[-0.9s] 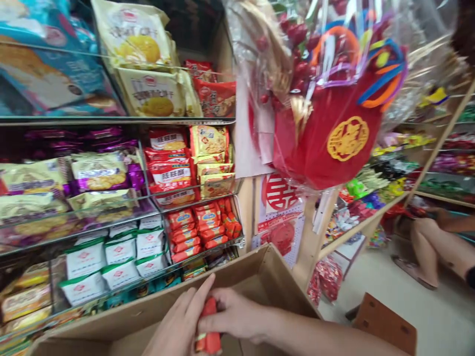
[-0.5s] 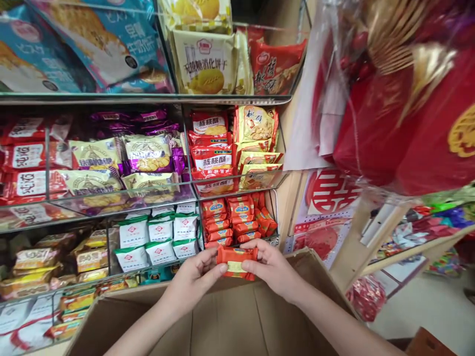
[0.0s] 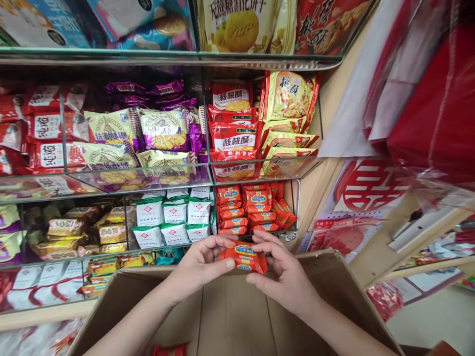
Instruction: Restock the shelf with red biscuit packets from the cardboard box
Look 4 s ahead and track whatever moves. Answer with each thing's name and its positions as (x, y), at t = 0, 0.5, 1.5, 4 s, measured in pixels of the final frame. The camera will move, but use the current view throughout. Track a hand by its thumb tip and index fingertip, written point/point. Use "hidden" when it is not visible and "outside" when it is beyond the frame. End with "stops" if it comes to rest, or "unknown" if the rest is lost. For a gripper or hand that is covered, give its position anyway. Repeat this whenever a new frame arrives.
red biscuit packet: (243, 258) (239, 251) (241, 195) (231, 202)
left hand: (235, 260)/(235, 248) (233, 257)/(233, 236) (228, 197)/(230, 199) (222, 338)/(224, 308)
right hand: (252, 276)/(252, 251) (256, 270)/(253, 258) (259, 280)/(249, 273) (267, 313)/(261, 280)

